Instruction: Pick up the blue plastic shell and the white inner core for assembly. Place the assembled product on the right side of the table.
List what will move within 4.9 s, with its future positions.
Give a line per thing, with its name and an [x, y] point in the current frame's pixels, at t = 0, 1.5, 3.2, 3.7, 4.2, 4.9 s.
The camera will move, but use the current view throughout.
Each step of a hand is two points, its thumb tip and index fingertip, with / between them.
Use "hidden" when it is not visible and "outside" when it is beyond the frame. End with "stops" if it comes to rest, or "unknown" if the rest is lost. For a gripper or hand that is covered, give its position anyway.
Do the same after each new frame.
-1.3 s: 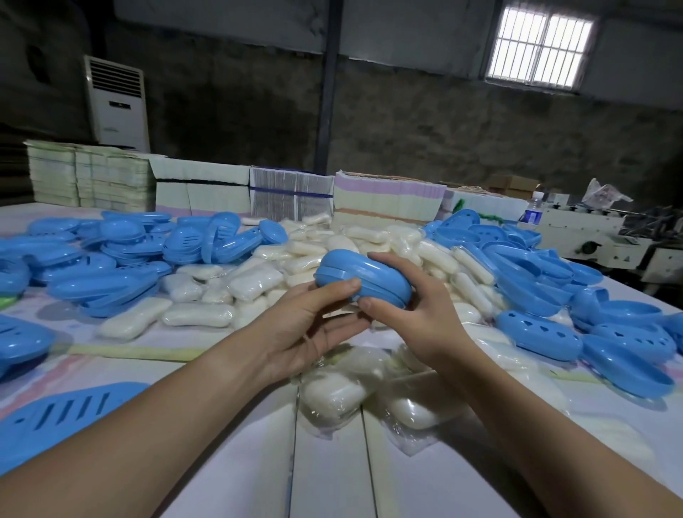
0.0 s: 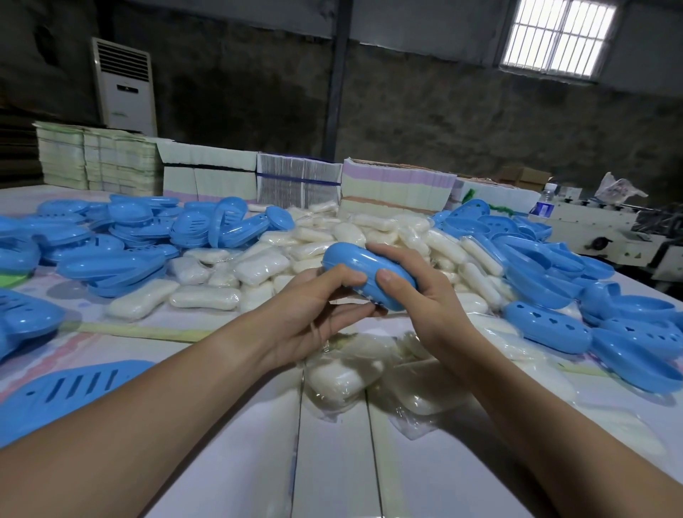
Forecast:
blue plastic soap case: [368, 274] [356, 259] outside outside outside hidden
left hand: [361, 281]/[372, 279] [366, 267]/[358, 252] unknown
right hand: [381, 273]/[366, 247] [372, 271]/[368, 240] outside outside [474, 259]/[467, 261] [341, 282]/[332, 273]

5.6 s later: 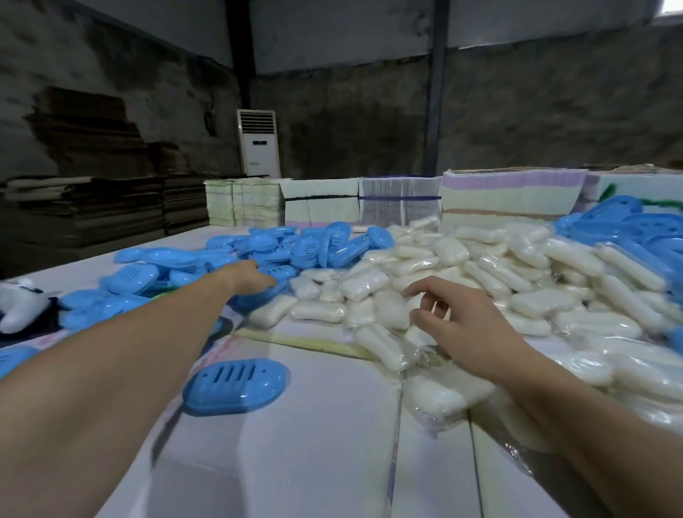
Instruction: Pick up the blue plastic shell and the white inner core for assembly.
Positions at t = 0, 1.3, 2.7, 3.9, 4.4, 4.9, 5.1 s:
blue slotted soap case base: [267, 279] [435, 287] [413, 287] [421, 288] [431, 292] [457, 298] [466, 301]
white wrapped soap bar: hidden [494, 318] [504, 272] [424, 282] [434, 286] [451, 295] [454, 298]
left hand: [272, 279]/[252, 266] [443, 305]/[443, 291] [407, 304]/[427, 275] [444, 306]/[438, 276] [450, 312]/[421, 267] [464, 329]/[445, 277] [465, 335]/[451, 279]
right hand: [414, 313]/[401, 299] [496, 329]/[473, 298] [519, 237]/[530, 231] [466, 270]/[446, 267] [491, 261]/[481, 249] outside outside

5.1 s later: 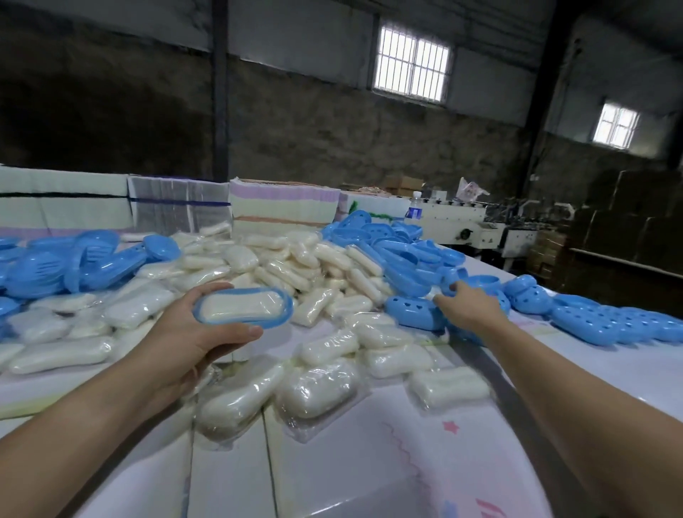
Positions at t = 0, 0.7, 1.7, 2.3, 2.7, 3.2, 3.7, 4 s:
blue slotted soap case base: [243, 310] [245, 312] [239, 305] [229, 304] [231, 301] [234, 296] stops
white wrapped soap bar: [242, 305] [244, 308] [212, 307] hidden hidden hidden hidden hidden
blue perforated soap case lid: [466, 330] [472, 322] [233, 282] [227, 286] [224, 285] [223, 287] [222, 294] [222, 294]
left hand: [253, 338]/[239, 287] [251, 343]/[244, 288] [257, 317]/[245, 287] [251, 307]/[253, 296] [241, 290]/[244, 296] [220, 279]/[244, 294] stops
right hand: [436, 297]/[452, 292] [444, 296]/[458, 283] [242, 291]/[257, 270] [248, 289]/[255, 280] [250, 291]/[243, 272] [248, 286]/[239, 267] [247, 295]/[232, 271] [243, 296]/[233, 271]

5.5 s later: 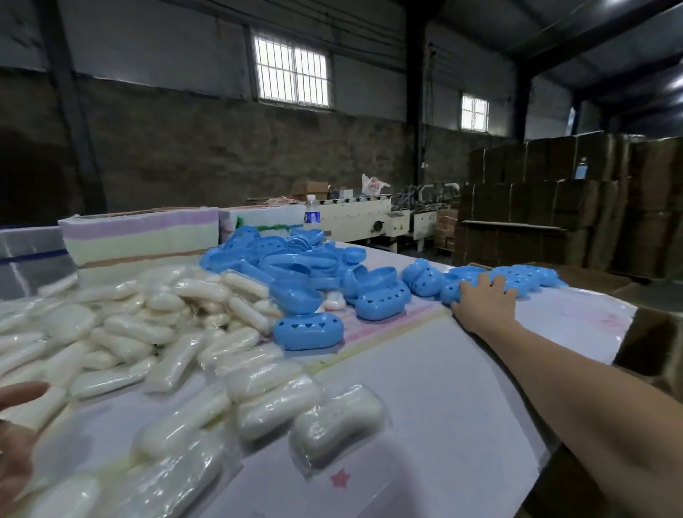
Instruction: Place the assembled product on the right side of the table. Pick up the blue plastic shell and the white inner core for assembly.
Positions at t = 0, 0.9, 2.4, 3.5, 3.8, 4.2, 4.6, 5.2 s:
white wrapped soap bar: [176, 361] [176, 361] [176, 361] [176, 361] [176, 361] [176, 361] [160, 375] [150, 340]

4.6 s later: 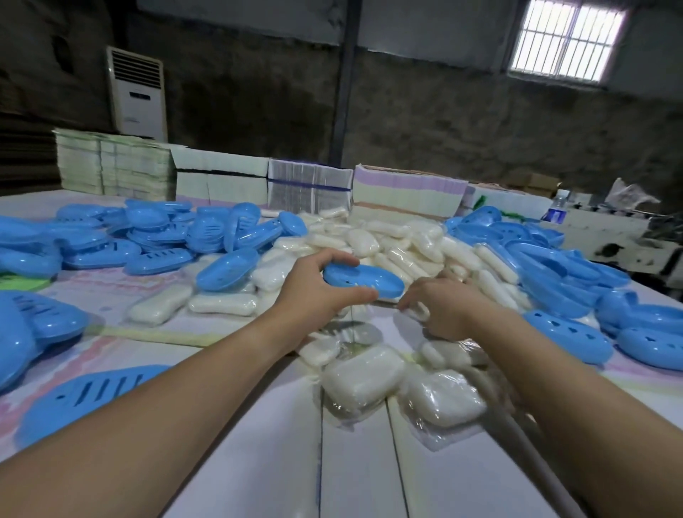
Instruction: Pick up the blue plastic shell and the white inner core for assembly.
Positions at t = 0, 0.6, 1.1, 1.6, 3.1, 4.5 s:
blue slotted soap case base: [363, 281] [366, 285] [366, 283] [368, 279] [385, 288] [384, 292]
white wrapped soap bar: [420, 309] [428, 279] [431, 268] [375, 268] [385, 280] [364, 282]
blue perforated soap case lid: [555, 298] [555, 298] [555, 298] [555, 298] [551, 300] [406, 279]
left hand: [379, 295]/[361, 265] [377, 303]/[360, 268] [379, 312]/[357, 268] [389, 298]/[352, 249] [392, 311]/[370, 266] [394, 299]/[382, 273]
right hand: [426, 321]/[396, 304] [426, 273]/[425, 248] [451, 260]/[455, 243] [398, 253]/[404, 246] [522, 298]/[526, 272] [407, 267]/[393, 254]

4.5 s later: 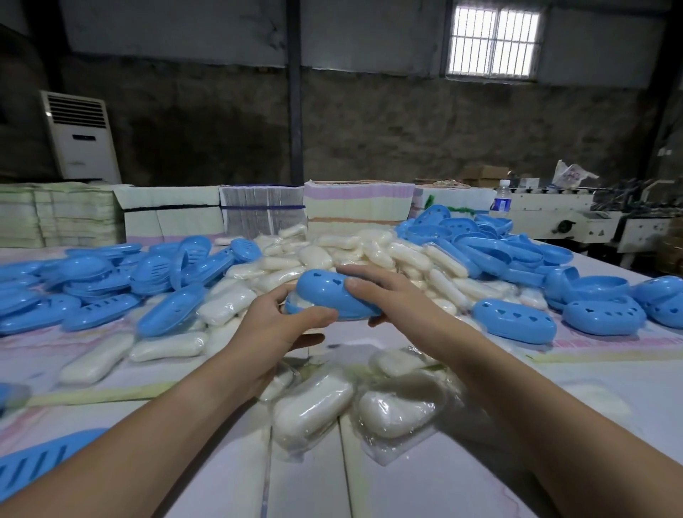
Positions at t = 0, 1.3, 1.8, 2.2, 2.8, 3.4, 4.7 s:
blue perforated soap case lid: [339, 294] [332, 297] [333, 289] [332, 283] [334, 286] [332, 298] [324, 297]
left hand: [332, 316]/[325, 290] [326, 290]/[338, 294] [324, 286]/[336, 293] [324, 279]/[334, 288] [326, 283]/[335, 291] [326, 292]/[341, 305] [315, 275]/[336, 294]
right hand: [344, 281]/[332, 269] [331, 296]/[318, 274] [331, 287]/[321, 266] [328, 284]/[320, 262] [334, 282]/[323, 261] [331, 297]/[316, 269] [326, 285]/[314, 263]

